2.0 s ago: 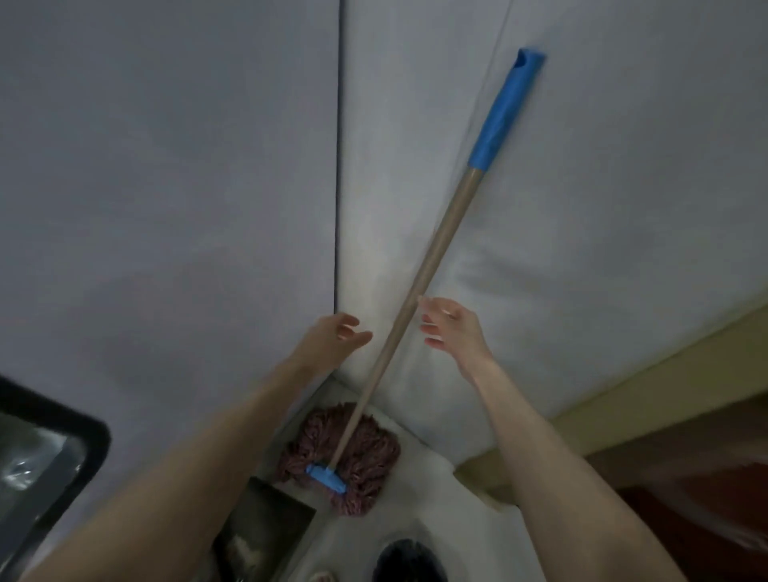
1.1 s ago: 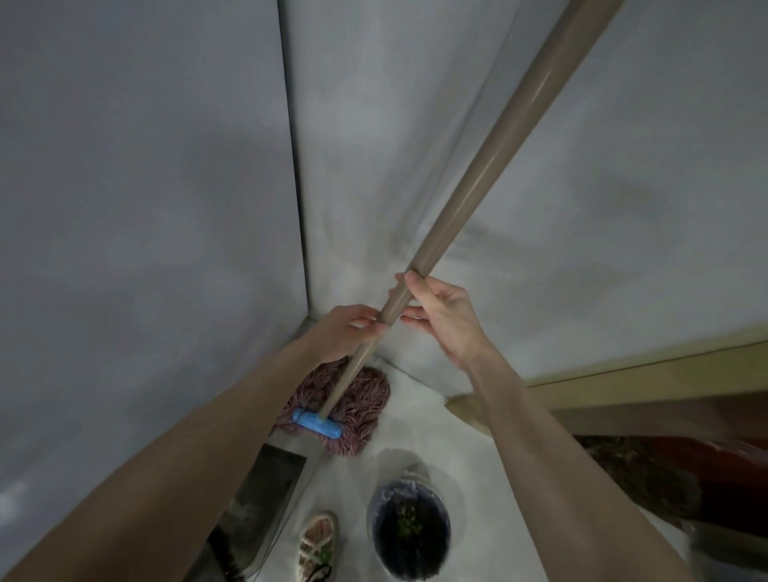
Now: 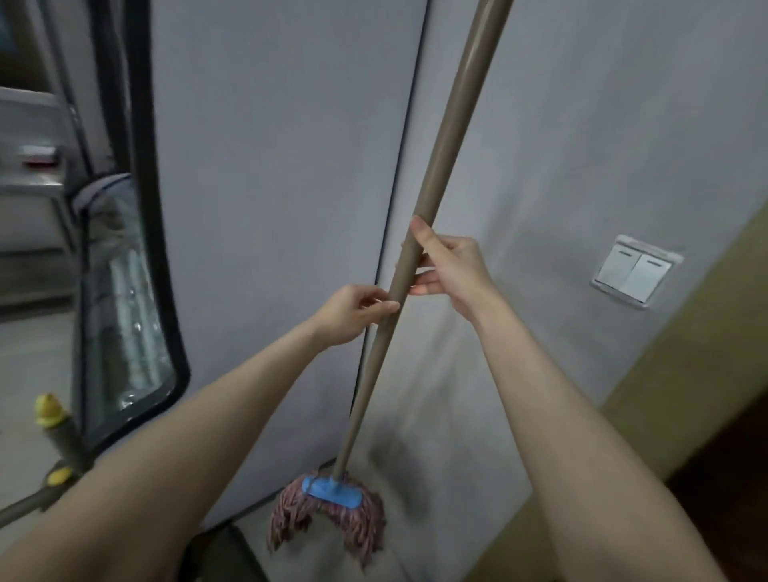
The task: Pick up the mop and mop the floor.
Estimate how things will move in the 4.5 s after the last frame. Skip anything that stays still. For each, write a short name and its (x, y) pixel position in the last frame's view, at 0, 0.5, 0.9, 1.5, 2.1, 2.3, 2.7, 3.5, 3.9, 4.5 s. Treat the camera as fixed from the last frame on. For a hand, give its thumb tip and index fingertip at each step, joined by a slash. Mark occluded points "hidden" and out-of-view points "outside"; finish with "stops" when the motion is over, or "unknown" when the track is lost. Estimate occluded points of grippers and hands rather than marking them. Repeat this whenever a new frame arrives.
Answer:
string mop with blue-tipped handle: (383, 338) (109, 419) hidden hidden outside outside hidden hidden hidden hidden
left hand: (393, 304)/(391, 311) (131, 340)/(133, 356) outside unknown
right hand: (407, 222)/(400, 252) (33, 156)/(106, 238) unknown

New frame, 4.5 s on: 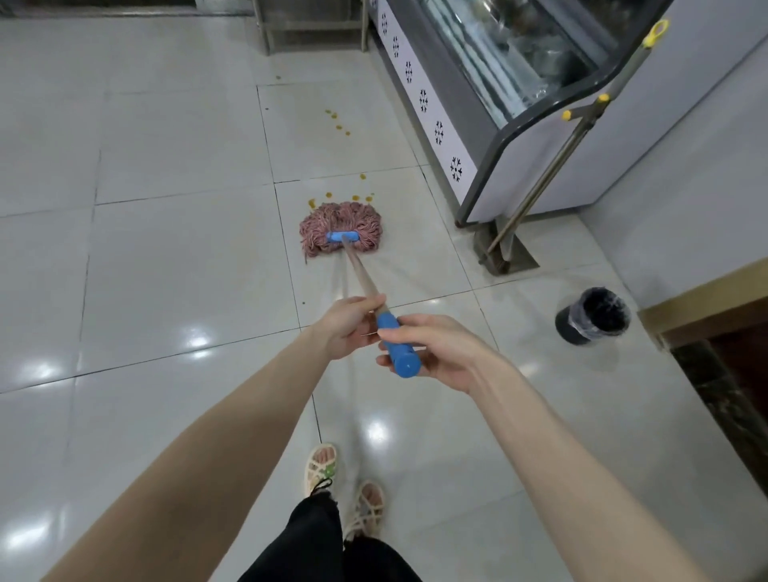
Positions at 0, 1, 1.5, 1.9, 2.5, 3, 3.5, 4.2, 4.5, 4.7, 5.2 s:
string mop with blue-tipped handle: (364, 278) (334, 145) (317, 91) (318, 62) (298, 45) (292, 54) (306, 128) (275, 145) (276, 168) (287, 203) (373, 250)
left hand: (386, 299)/(387, 308) (347, 177)/(350, 180) (331, 121)/(335, 129) (331, 92)/(325, 102) (306, 74)/(299, 82) (300, 86)/(293, 90) (323, 170)/(322, 170) (280, 182)/(282, 177) (288, 216)/(295, 215) (311, 250)/(314, 251) (401, 291)/(399, 292)
right hand: (375, 332)/(374, 327) (339, 179)/(341, 170) (320, 116)/(331, 122) (322, 86)/(330, 92) (293, 65)/(304, 70) (284, 78)/(297, 85) (310, 173)/(324, 177) (256, 190)/(278, 191) (277, 227)/(291, 224) (307, 272)/(318, 262) (406, 325)/(412, 310)

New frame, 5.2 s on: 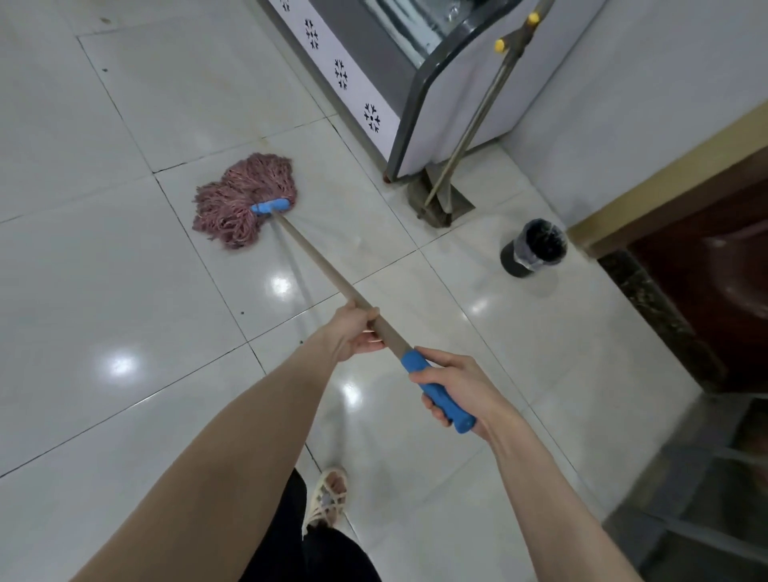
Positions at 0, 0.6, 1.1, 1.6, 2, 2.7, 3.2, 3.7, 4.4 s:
string mop with blue-tipped handle: (334, 276) (262, 113) outside outside outside outside outside outside outside
left hand: (378, 311)/(375, 312) (302, 154)/(300, 153) (250, 18)/(256, 29) outside outside outside outside outside outside
right hand: (410, 374)/(408, 346) (304, 159)/(303, 147) outside outside outside outside outside outside outside

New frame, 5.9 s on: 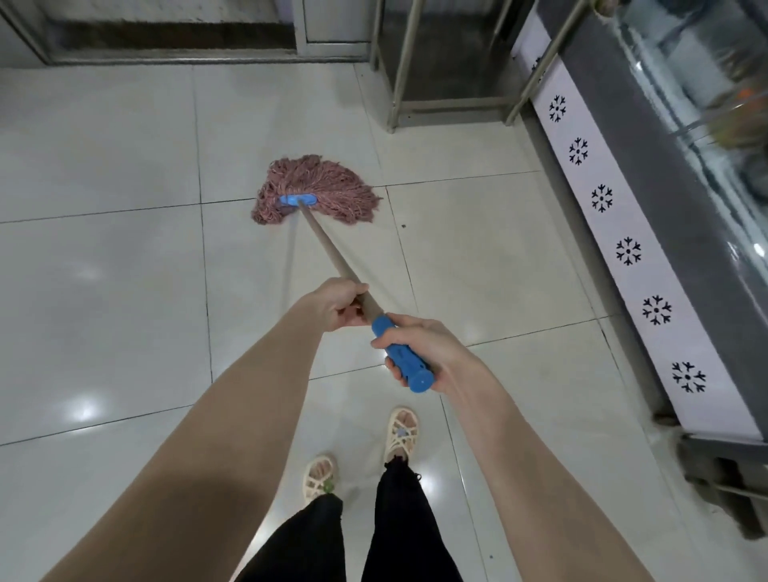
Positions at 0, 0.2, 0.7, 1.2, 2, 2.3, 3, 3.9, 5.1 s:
string mop with blue-tipped handle: (335, 256) (257, 288) (213, 369) (388, 465) (148, 425) (1, 299) outside outside (215, 20)
left hand: (367, 288)/(369, 293) (298, 312)/(302, 319) (270, 375)/(273, 385) (434, 475)/(431, 472) (211, 408)/(212, 421) (95, 314)/(93, 324) (18, 126)/(13, 129) outside (258, 71)/(260, 78)
right hand: (373, 344)/(370, 318) (296, 384)/(297, 351) (282, 467)/(278, 429) outside/(453, 569) (164, 549)/(172, 505) (1, 401)/(16, 372) outside outside (211, 62)/(220, 55)

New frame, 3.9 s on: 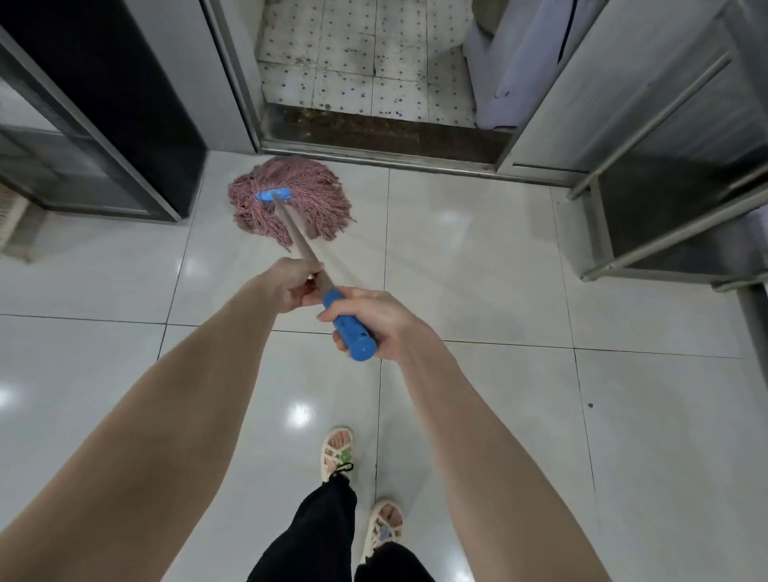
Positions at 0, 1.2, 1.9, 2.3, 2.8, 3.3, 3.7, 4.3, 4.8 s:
string mop with blue-tipped handle: (301, 246) (676, 412) outside outside outside outside outside outside outside
left hand: (323, 266)/(323, 276) (686, 454)/(679, 454) outside outside outside outside outside outside outside
right hand: (319, 320)/(315, 301) (729, 548)/(727, 522) outside outside outside outside outside outside unknown

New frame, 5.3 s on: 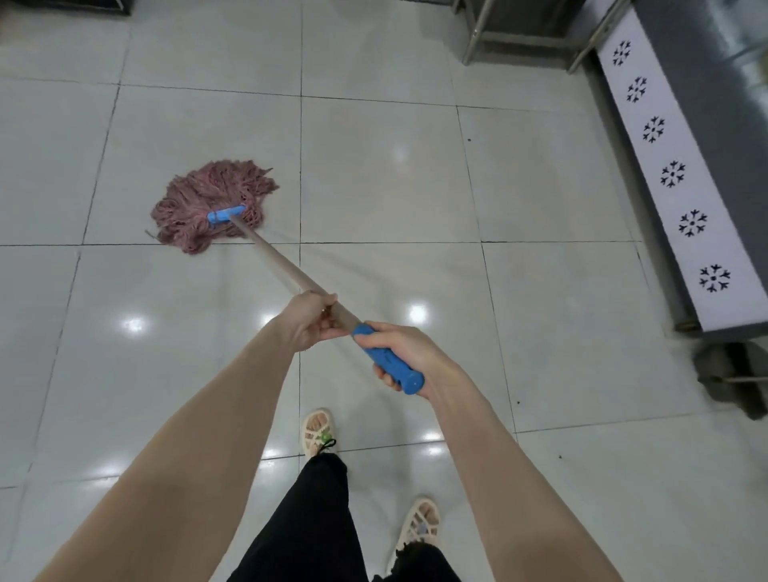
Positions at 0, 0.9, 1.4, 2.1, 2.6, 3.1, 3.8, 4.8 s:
string mop with blue-tipped handle: (289, 268) (726, 447) (737, 355) (733, 136) (753, 55) outside outside outside
left hand: (339, 299)/(336, 303) (726, 480)/(718, 478) (719, 380)/(717, 385) (716, 175)/(706, 185) (732, 91)/(728, 97) (716, 26)/(716, 31) (700, 32)/(693, 41) outside
right hand: (355, 338)/(352, 326) outside outside outside outside (754, 3)/(743, 14) (733, 14)/(729, 14) outside

